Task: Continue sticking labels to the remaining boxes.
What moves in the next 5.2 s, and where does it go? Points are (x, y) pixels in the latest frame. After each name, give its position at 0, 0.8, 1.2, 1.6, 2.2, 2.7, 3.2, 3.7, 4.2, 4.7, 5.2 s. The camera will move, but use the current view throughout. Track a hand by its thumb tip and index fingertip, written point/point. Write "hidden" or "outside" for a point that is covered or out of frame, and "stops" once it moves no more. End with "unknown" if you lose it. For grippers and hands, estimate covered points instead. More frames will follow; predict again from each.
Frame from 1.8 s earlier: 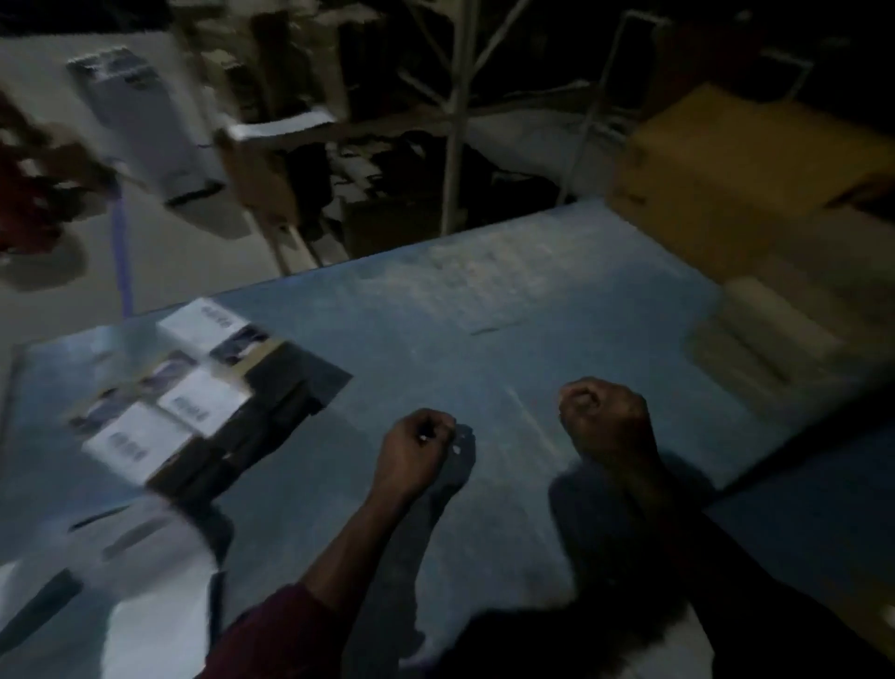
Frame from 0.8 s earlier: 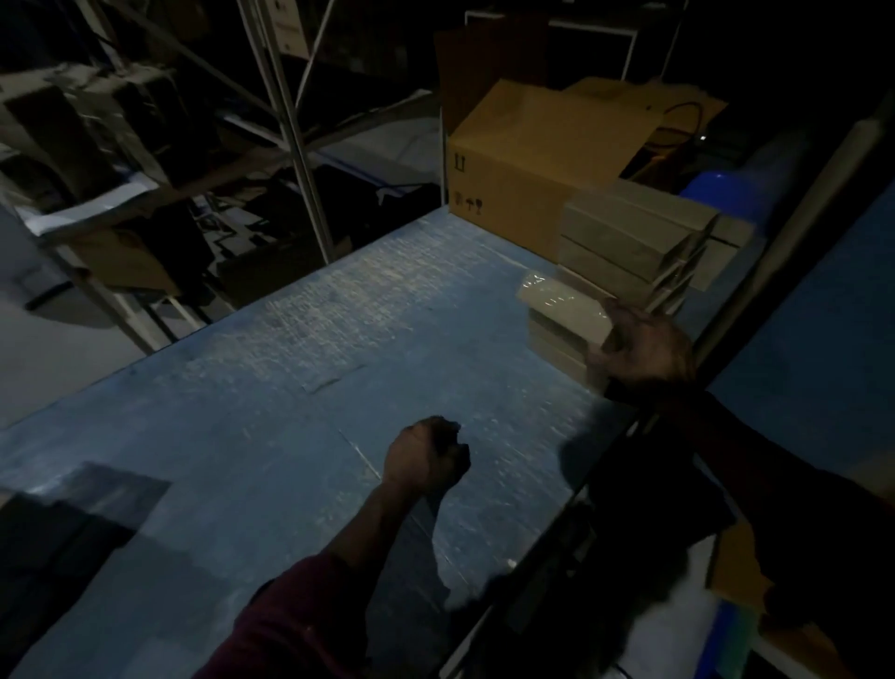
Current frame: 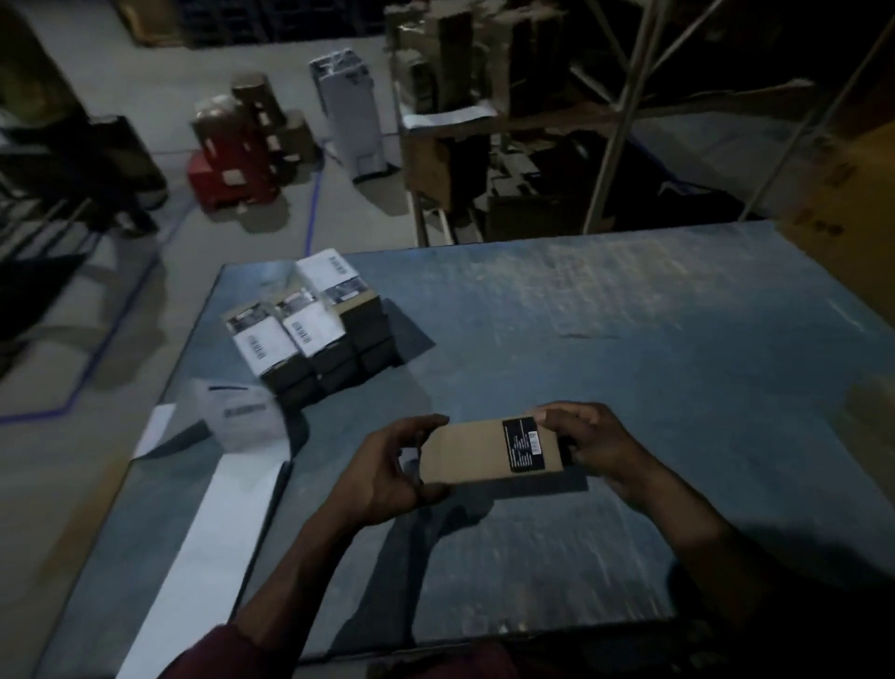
small brown cardboard box: (489, 449) (354, 485) (199, 501) (199, 501) (199, 501) (199, 501) (199, 501) (199, 501) (199, 501) (199, 501) (392, 485)
long white label backing strip: (231, 497) (231, 497) (229, 519) (205, 508) (243, 464) (272, 469) (279, 471) (287, 479) (296, 485) (284, 471) (284, 471)
white barcode shipping label: (242, 413) (242, 413) (242, 418) (207, 400) (193, 381) (207, 395) (208, 388) (156, 388) (86, 308) (376, 414) (466, 434)
left hand: (443, 491)/(446, 421) (366, 477)/(354, 442) (227, 438)/(207, 440) (183, 387)/(185, 405) (186, 375)/(179, 356) (209, 404)/(215, 395) (210, 397)/(214, 397) (102, 359)/(115, 366) (81, 332)/(92, 333) (385, 464)/(382, 443) (409, 513)/(391, 435)
right hand: (538, 418)/(528, 421) (457, 433)/(456, 420) (294, 449)/(297, 438) (253, 445)/(261, 435) (243, 402)/(236, 388) (262, 411)/(249, 387) (273, 409)/(251, 408) (303, 437)/(305, 434) (278, 417)/(294, 424) (400, 417)/(396, 416) (488, 429)/(483, 425)

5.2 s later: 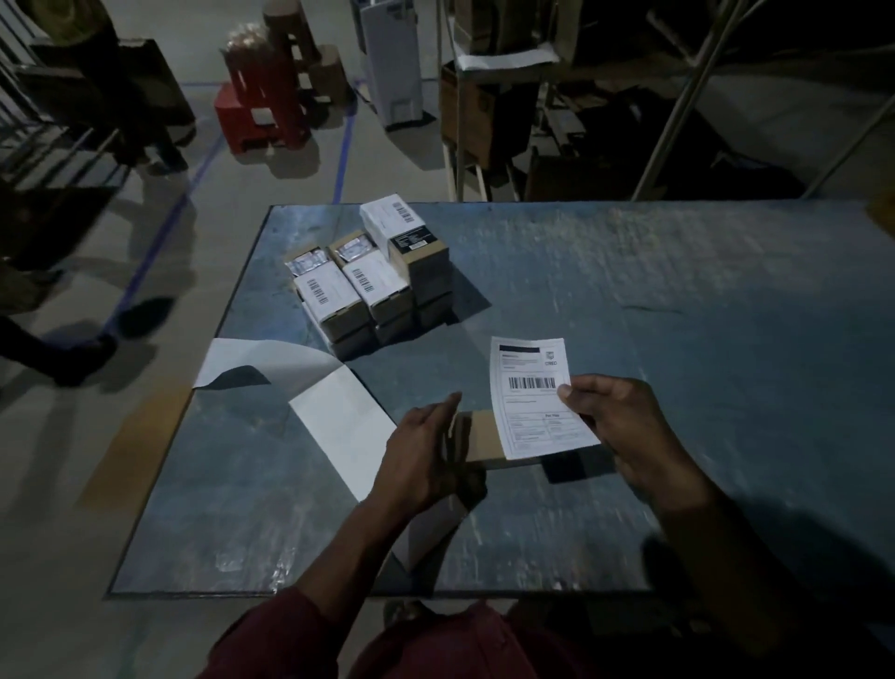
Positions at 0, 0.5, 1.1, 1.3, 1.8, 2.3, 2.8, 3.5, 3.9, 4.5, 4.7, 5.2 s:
small brown cardboard box: (503, 440) (590, 419) (590, 419) (590, 419) (590, 419) (590, 419) (590, 419) (590, 419) (596, 400) (630, 340) (638, 327) (629, 322)
white barcode shipping label: (537, 396) (544, 414) (539, 421) (535, 421) (530, 410) (530, 420) (532, 421) (531, 421) (523, 404) (531, 361) (538, 349) (538, 343)
left hand: (472, 468)/(455, 392) (469, 398)/(475, 390) (501, 416)/(482, 391) (497, 414)/(472, 380) (492, 408)/(463, 372) (484, 410)/(454, 369) (495, 409)/(461, 365) (488, 390)/(465, 388) (517, 366)/(502, 393) (543, 296)/(505, 294) (542, 282)/(500, 264) (502, 282)/(510, 265)
right hand: (562, 393)/(556, 389) (568, 406)/(564, 402) (564, 412)/(562, 408) (558, 415)/(567, 404) (554, 418)/(594, 371) (553, 424)/(586, 378) (550, 420)/(580, 385) (570, 390)/(598, 390) (574, 392)/(590, 378) (554, 297)/(571, 291) (556, 280)/(570, 272) (573, 281)/(571, 290)

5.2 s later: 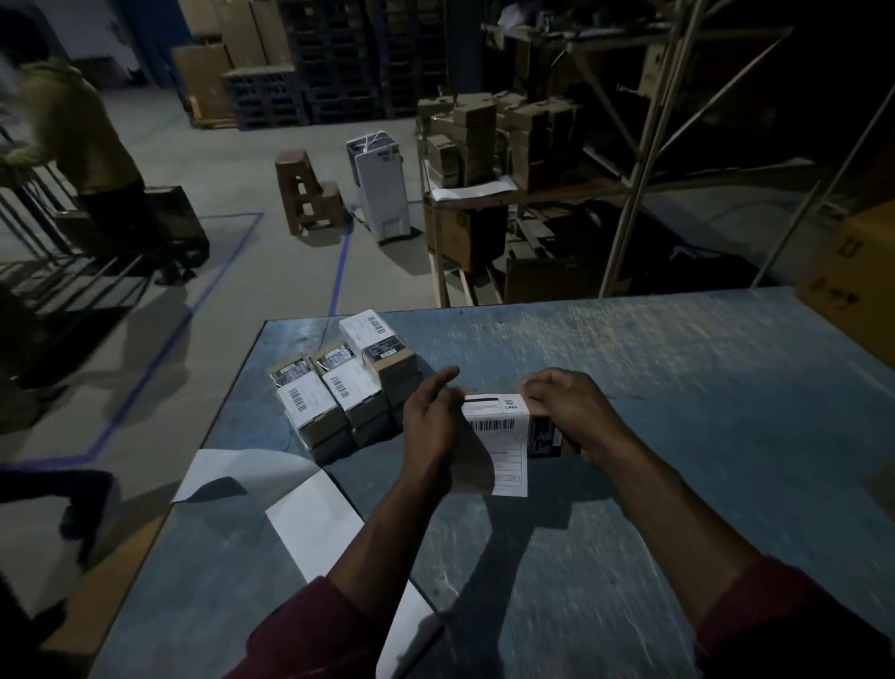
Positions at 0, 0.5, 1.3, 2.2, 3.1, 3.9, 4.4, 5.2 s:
small brown cardboard box: (512, 427) (509, 420) (514, 421) (516, 434) (501, 440) (404, 421) (292, 382) (342, 364)
white barcode shipping label: (492, 440) (484, 434) (490, 404) (488, 405) (481, 411) (407, 416) (292, 381) (346, 364)
left hand: (454, 385)/(461, 369) (449, 370)/(465, 365) (457, 393)/(473, 398) (490, 455)/(483, 394) (486, 444)/(483, 405) (377, 440)/(377, 401) (332, 409)/(291, 383) (372, 402)/(336, 364)
right hand: (517, 380)/(518, 388) (496, 379)/(513, 385) (533, 475)/(519, 376) (546, 447)/(529, 394) (528, 450)/(499, 405) (442, 439)/(417, 374) (399, 386)/(389, 340) (403, 388)/(397, 363)

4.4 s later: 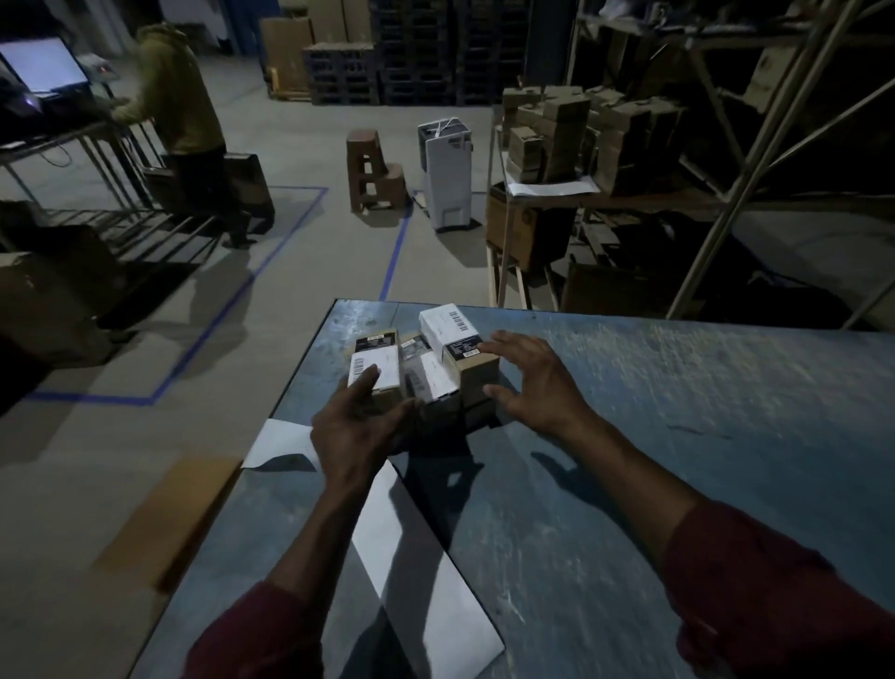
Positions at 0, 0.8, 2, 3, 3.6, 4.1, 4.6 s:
small brown cardboard box: (376, 370) (421, 357) hidden (422, 359) stops
small brown cardboard box: hidden hidden outside outside (621, 521) (557, 547) (542, 540)
white barcode shipping label: (373, 368) (423, 356) hidden (423, 358) stops
left hand: (418, 405)/(378, 372) (452, 402)/(419, 357) outside/(891, 611) (842, 571)/(808, 472) (553, 556)/(556, 487) (501, 572)/(492, 509) (352, 475)/(334, 486)
right hand: (487, 391)/(481, 341) (485, 392)/(482, 365) outside outside (639, 497)/(636, 509) (575, 515)/(582, 527) (379, 521)/(411, 489)

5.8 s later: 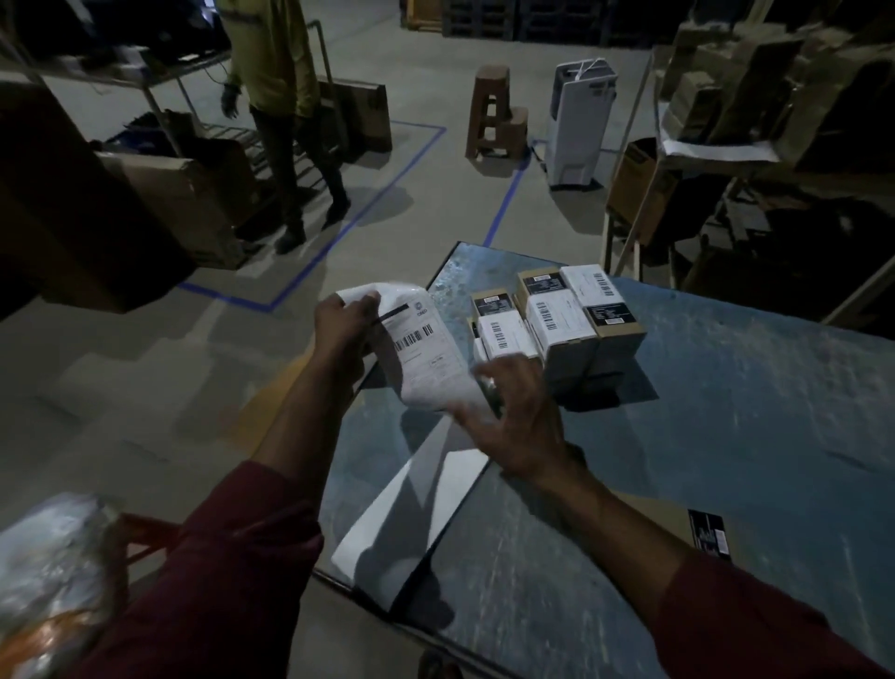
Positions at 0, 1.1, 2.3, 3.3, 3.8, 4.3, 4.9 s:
long white label backing strip: (431, 455) (421, 471) (435, 480) (432, 493) (435, 488) (442, 475) (444, 463)
white barcode shipping label: (420, 347) (442, 390) (444, 382) (443, 404) (447, 401) (389, 360) (370, 297)
left hand: (377, 297)/(381, 297) (466, 388)/(454, 383) (467, 397)/(452, 390) (472, 408)/(461, 391) (460, 396)/(462, 397) (358, 332)/(364, 334) (339, 276)/(347, 279)
right hand: (451, 406)/(475, 369) (474, 402)/(455, 393) (478, 397)/(470, 391) (477, 413)/(476, 402) (475, 412)/(469, 400) (490, 414)/(485, 403) (497, 411)/(495, 413)

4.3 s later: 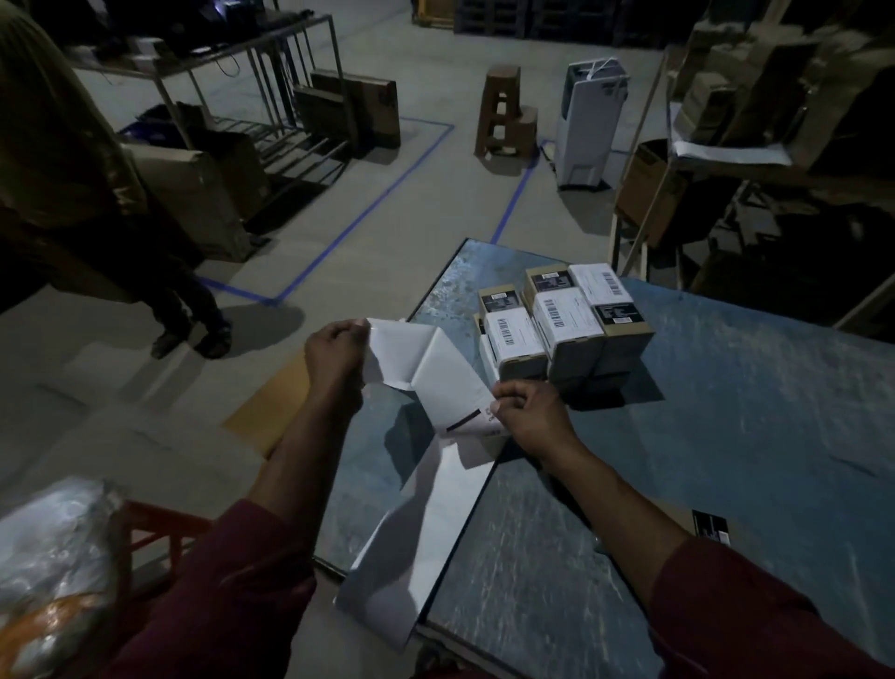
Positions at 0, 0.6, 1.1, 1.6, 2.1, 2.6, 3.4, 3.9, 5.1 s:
long white label backing strip: (445, 469) (447, 457) (433, 447) stops
white barcode shipping label: (396, 353) (379, 289) (559, 396) (633, 439) (712, 497) (674, 497) (658, 532) (654, 526) (663, 525)
left hand: (366, 324)/(372, 327) (348, 267)/(357, 270) (524, 350)/(524, 331) (613, 374)/(637, 384) (689, 439)/(682, 431) (637, 481)/(646, 491) (627, 505)/(625, 516) (621, 496)/(614, 512) (622, 495)/(616, 508)
right hand: (495, 410)/(491, 398) (501, 407)/(500, 408) (569, 438)/(592, 379) (658, 492)/(656, 440) (724, 506)/(708, 479) (720, 539)/(718, 513) (698, 541)/(720, 538) (695, 535)/(721, 537) (693, 522)/(714, 530)

